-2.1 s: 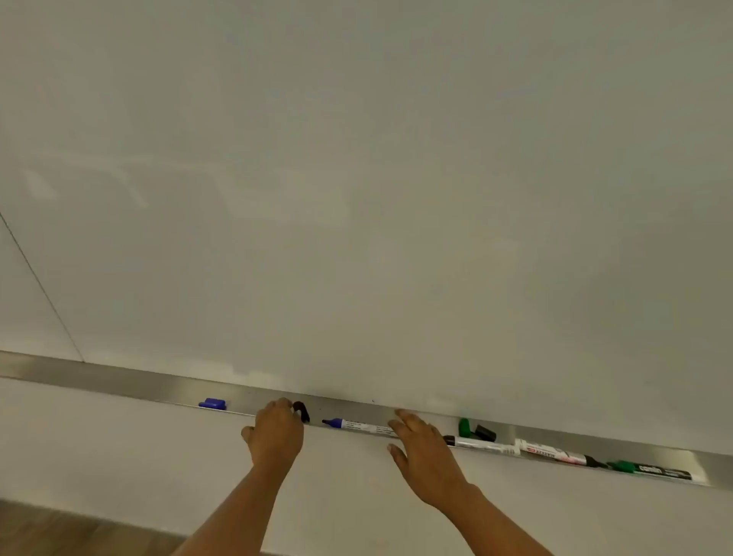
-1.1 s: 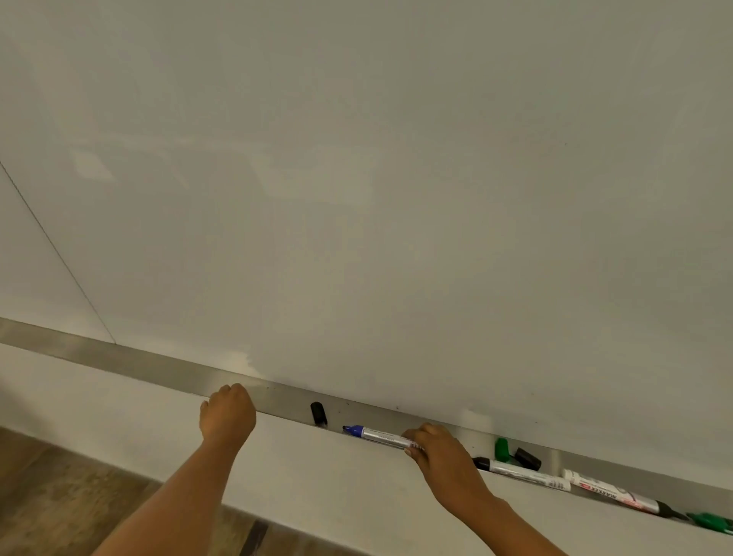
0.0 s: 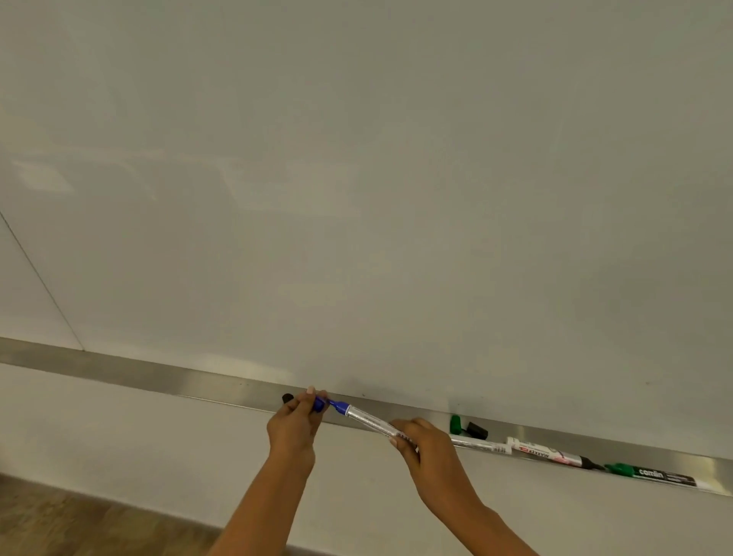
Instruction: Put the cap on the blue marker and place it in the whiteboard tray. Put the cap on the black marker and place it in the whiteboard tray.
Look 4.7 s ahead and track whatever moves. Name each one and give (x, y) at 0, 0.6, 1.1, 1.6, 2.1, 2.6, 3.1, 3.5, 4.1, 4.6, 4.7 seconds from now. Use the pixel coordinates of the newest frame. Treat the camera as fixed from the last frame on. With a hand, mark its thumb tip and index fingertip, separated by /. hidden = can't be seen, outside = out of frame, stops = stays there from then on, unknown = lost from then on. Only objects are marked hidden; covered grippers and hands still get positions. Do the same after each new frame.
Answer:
blue marker: (373, 422) (389, 433) (381, 427) (380, 417) (386, 434) (408, 444) (379, 426) (384, 429) stops
blue marker cap: (318, 404) (349, 414) (351, 409) (353, 401) (360, 421) (378, 441) (354, 422) stops
black marker with white barrel: (475, 444) (475, 444) (475, 444) (475, 444) (475, 444) (475, 444) (475, 444) (475, 444) (460, 437) stops
black marker cap: (289, 400) (289, 400) (289, 400) (289, 400) (289, 400) (289, 400) (294, 405) (294, 396) (327, 396) (363, 418) (366, 420)
left hand: (312, 391)/(316, 393) (341, 397)/(345, 398) (339, 386)/(335, 393) (341, 379)/(341, 385) (351, 401)/(349, 404) (317, 409)/(318, 413) (290, 394)/(284, 383) (289, 403)/(288, 398) (334, 403)/(330, 394) (365, 418)/(364, 408) (367, 419)/(365, 410)
right hand: (393, 426)/(383, 412) (401, 434)/(392, 414) (376, 420)/(377, 399) (376, 412)/(377, 406) (386, 430)/(386, 429) (422, 435)/(411, 425) (404, 430)/(389, 410) (409, 426)/(392, 403) (459, 435)/(460, 424) stops

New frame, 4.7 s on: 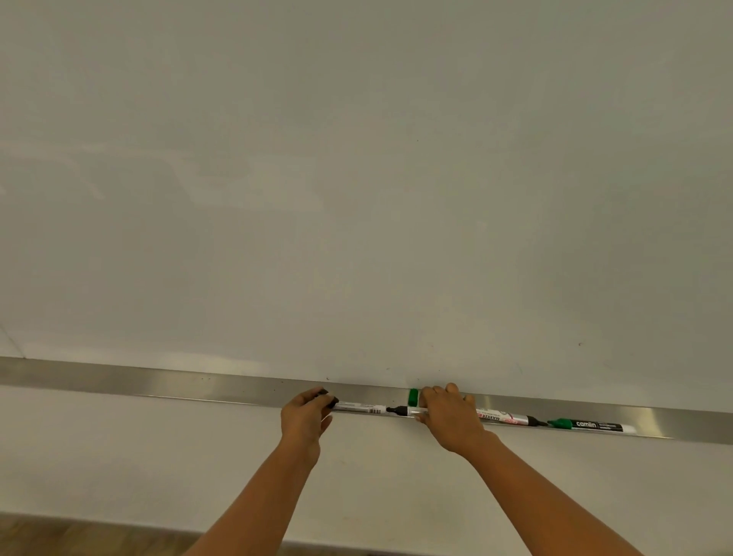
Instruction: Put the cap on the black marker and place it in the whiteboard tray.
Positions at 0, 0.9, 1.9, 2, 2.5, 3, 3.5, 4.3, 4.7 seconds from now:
black marker with white barrel: (418, 412) (366, 398) (341, 394) (342, 394) (352, 393) (362, 394) (382, 396) (406, 396) (406, 396)
black marker cap: (329, 400) (333, 389) (331, 381) (333, 381) (342, 383) (352, 385) (359, 392) stops
left hand: (330, 399)/(327, 390) (339, 384)/(336, 385) (328, 370)/(327, 367) (329, 370)/(328, 367) (338, 372)/(335, 370) (345, 375)/(344, 373) (342, 390)/(344, 390) (380, 374)/(380, 376) (405, 382)/(405, 378)
right hand: (418, 408)/(424, 397) (363, 396)/(365, 389) (345, 385)/(350, 394) (346, 384)/(350, 395) (354, 385)/(356, 399) (362, 388)/(363, 398) (401, 406)/(378, 384) (404, 403)/(390, 384) (474, 403)/(467, 386)

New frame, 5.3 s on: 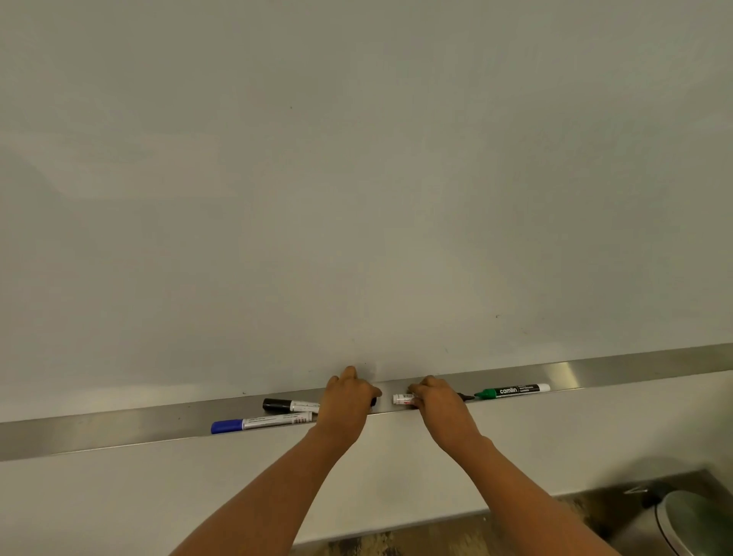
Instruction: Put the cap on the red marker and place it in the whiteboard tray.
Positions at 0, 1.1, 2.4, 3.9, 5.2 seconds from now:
white marker with red label: (426, 399) (396, 375) (318, 397) (309, 389) (330, 394)
wide black marker cap: (373, 400) (317, 393) (284, 378) (284, 369) (298, 396)
left hand: (359, 393)/(376, 383) (311, 389)/(312, 389) (274, 363)/(271, 361) (277, 357)/(271, 353) (276, 406)/(277, 402)
right hand: (415, 392)/(407, 380) (411, 363)/(434, 347) (326, 402)/(323, 390) (323, 391)/(318, 380) (351, 394)/(343, 375)

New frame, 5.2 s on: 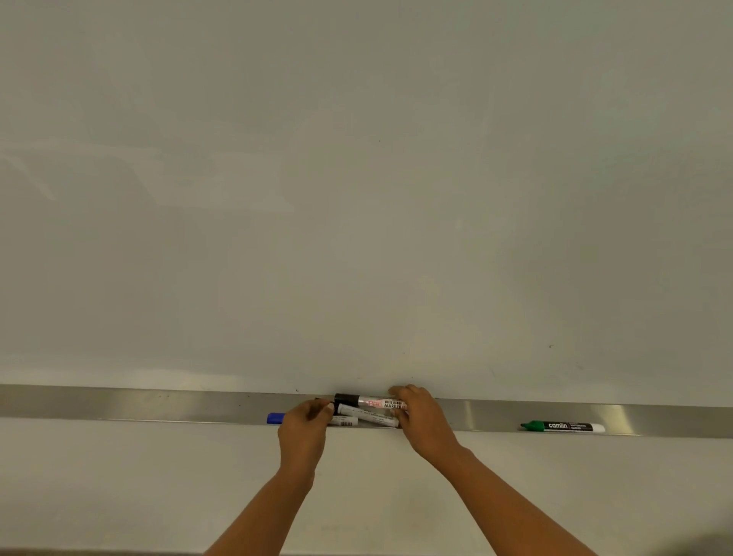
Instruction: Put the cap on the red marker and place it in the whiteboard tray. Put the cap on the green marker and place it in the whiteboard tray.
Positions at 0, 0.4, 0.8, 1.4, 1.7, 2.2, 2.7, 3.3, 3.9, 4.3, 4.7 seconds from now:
green marker with black label: (562, 426) (562, 426) (562, 426) (562, 426) (562, 426) (562, 426) (554, 426) (512, 426) (506, 418) (500, 409) (515, 410)
green marker cap: hidden hidden (439, 413) (444, 424) (447, 433) (478, 428) (482, 427) (466, 412) (480, 407) (477, 395) (478, 392)
left hand: (327, 405)/(327, 402) (324, 415)/(325, 412) (332, 423)/(333, 420) (373, 436)/(380, 434) (430, 421)/(445, 427) (477, 421)/(479, 420) (480, 419)/(481, 418) (461, 403)/(462, 405) (472, 394)/(470, 392) (470, 383)/(468, 380) (473, 380)/(470, 375)
right hand: (396, 405)/(389, 386) (403, 415)/(412, 397) (433, 417)/(436, 409) (407, 420)/(402, 416) (437, 432)/(433, 427) (531, 425)/(529, 408) (550, 424)/(536, 411) (502, 422)/(488, 407) (497, 416)/(482, 398) (493, 403)/(478, 391) (492, 400)/(504, 427)

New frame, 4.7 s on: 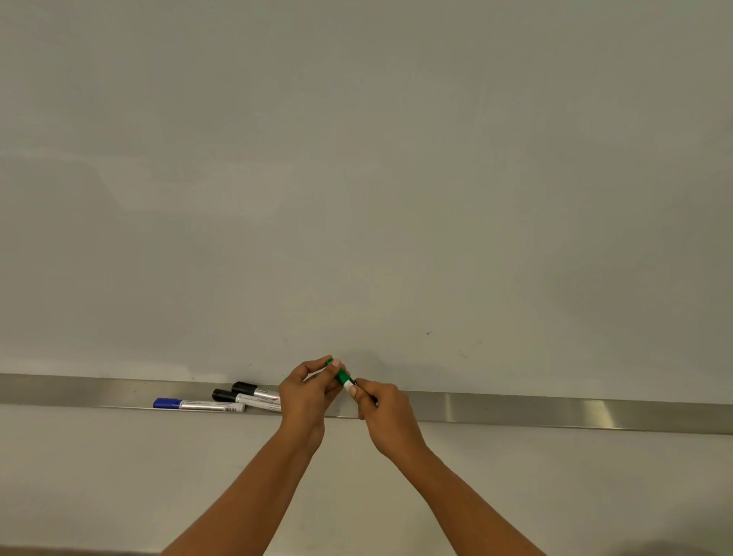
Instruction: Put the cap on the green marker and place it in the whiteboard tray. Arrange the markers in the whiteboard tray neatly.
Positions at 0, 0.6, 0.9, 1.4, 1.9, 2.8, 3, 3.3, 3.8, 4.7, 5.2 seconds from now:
white marker with red label: (268, 393) (268, 393) (268, 393) (268, 393) (278, 395) (292, 386) (299, 381) (310, 389) (366, 391) (487, 398) (535, 405)
wide black marker cap: (244, 389) (244, 389) (244, 389) (244, 389) (245, 388) (256, 389) (263, 388) (269, 395) (323, 396) (440, 402) (486, 403)
green marker with black label: (357, 390) (359, 397) (362, 400) (369, 399) (389, 397) (393, 404) (390, 404) (407, 423) (498, 407) (548, 419) (563, 419)
green marker cap: (341, 375) (344, 377) (344, 376) (354, 390) (372, 387) (374, 395) (372, 390) (383, 414) (476, 404) (516, 419) (517, 419)
left hand: (338, 363)/(334, 358) (340, 367)/(337, 363) (342, 365)/(339, 360) (344, 375)/(345, 376) (281, 399)/(299, 387) (299, 389)/(318, 370) (299, 389)/(328, 362) (313, 392)/(343, 373) (377, 386)/(401, 369) (491, 398)/(505, 388) (537, 406)/(543, 401)
right hand: (348, 382)/(348, 407) (355, 383)/(345, 394) (354, 382)/(345, 390) (364, 392)/(358, 389) (386, 392)/(379, 389) (389, 403)/(383, 399) (396, 409)/(384, 397) (417, 423)/(406, 409) (511, 408)/(497, 395) (567, 413)/(549, 395) (610, 422)/(589, 406)

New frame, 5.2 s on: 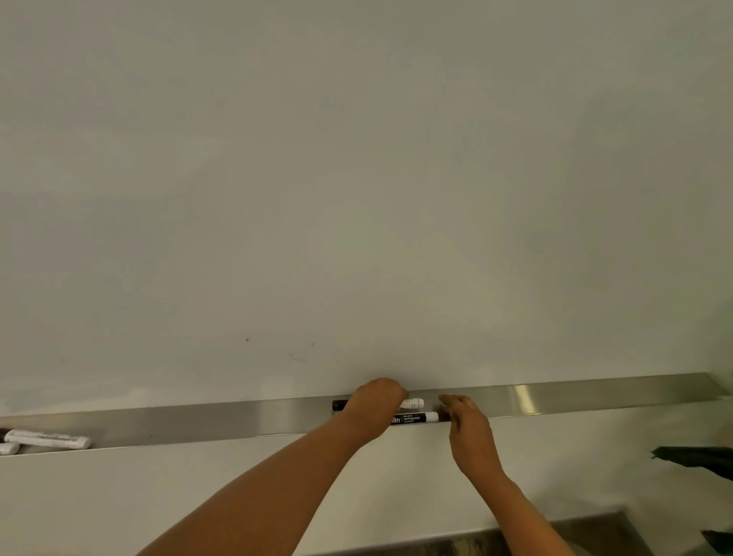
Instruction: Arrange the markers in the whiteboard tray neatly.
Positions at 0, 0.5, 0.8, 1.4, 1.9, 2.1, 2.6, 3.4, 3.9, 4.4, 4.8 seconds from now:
blue marker: (7, 448) (7, 448) (7, 448) (7, 448) (7, 448) (7, 448) (7, 448) (7, 448) (7, 448) (28, 446) (28, 444)
black marker with white barrel: (38, 439) (38, 439) (38, 439) (38, 439) (38, 439) (38, 439) (38, 439) (38, 439) (38, 439) (51, 437) (68, 436)
black marker cap: (3, 434) (3, 434) (3, 434) (3, 434) (3, 434) (3, 434) (3, 434) (3, 434) (3, 434) (9, 433) (29, 435)
wide black marker cap: (339, 405) (345, 410) (349, 413) (355, 411) (356, 411) (357, 411) stops
left hand: (388, 403)/(399, 397) (349, 381)/(362, 373) (310, 390)/(317, 391) (328, 396)/(336, 400) (329, 396)/(339, 399) (331, 397)/(340, 397) (329, 400)/(339, 398) (140, 416)/(154, 412) outside outside outside
right hand: (456, 414)/(441, 397) (455, 417)/(437, 397) (459, 416)/(442, 392) (454, 417)/(435, 393) (457, 424)/(435, 392) (458, 427)/(434, 395) (460, 427)/(438, 392) (310, 396)/(300, 379) (78, 446)/(84, 420) (60, 437)/(64, 422) (87, 432)/(85, 420)

